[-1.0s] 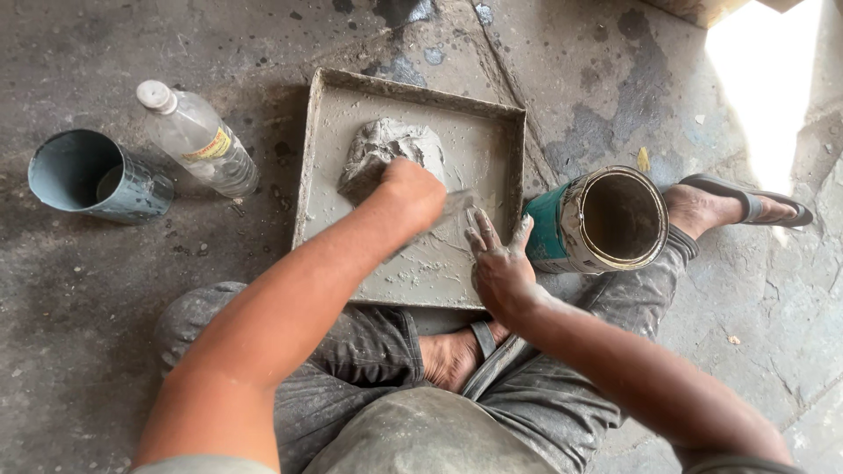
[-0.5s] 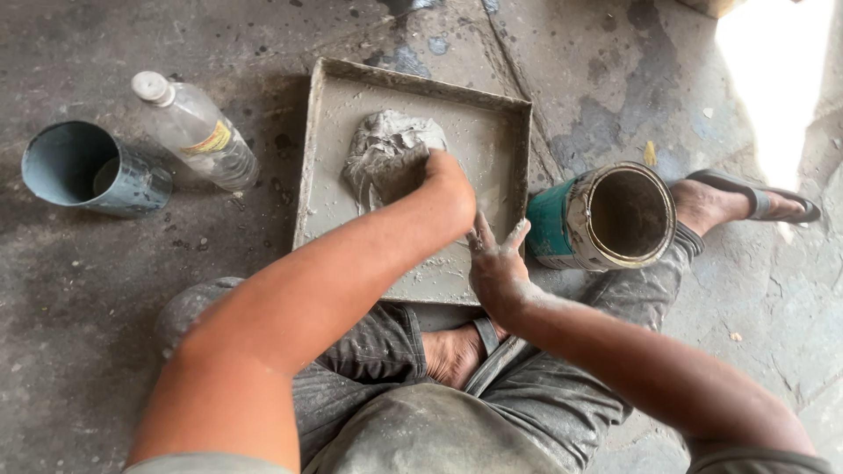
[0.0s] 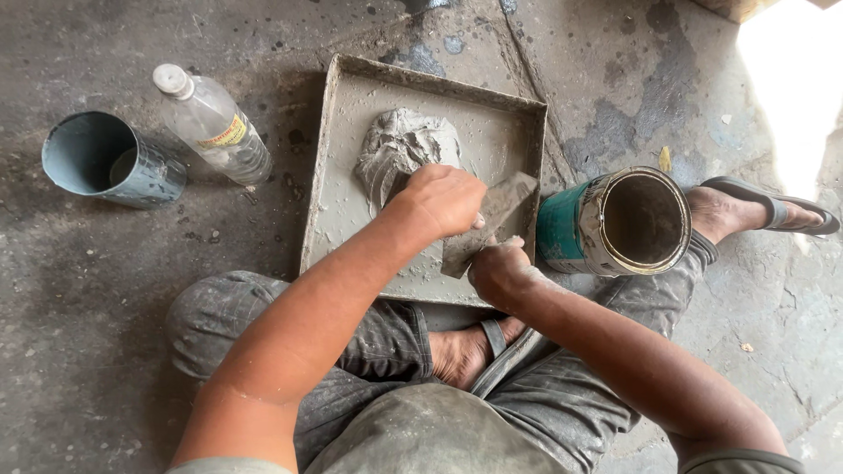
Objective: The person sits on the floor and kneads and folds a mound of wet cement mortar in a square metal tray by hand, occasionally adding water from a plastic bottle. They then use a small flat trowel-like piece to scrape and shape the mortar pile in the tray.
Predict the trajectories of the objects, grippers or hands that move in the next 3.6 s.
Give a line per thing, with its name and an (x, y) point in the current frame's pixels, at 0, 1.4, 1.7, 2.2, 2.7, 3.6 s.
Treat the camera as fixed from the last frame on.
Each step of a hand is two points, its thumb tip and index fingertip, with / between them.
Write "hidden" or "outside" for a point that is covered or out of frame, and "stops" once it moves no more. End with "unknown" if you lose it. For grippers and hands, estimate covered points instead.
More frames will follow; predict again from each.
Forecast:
flat metal trowel: (487, 224) (451, 224) (461, 231) (442, 224) (503, 233) (430, 194)
left hand: (478, 223)/(460, 210) (443, 227)/(433, 217) (443, 233)/(439, 223) (430, 230)/(416, 220) (499, 213)/(490, 212) (433, 204)/(406, 203)
right hand: (488, 280)/(486, 262) (447, 313)/(442, 294) (473, 299)/(449, 292) (484, 286)/(489, 289) (476, 292)/(475, 281) (561, 196)/(535, 168)

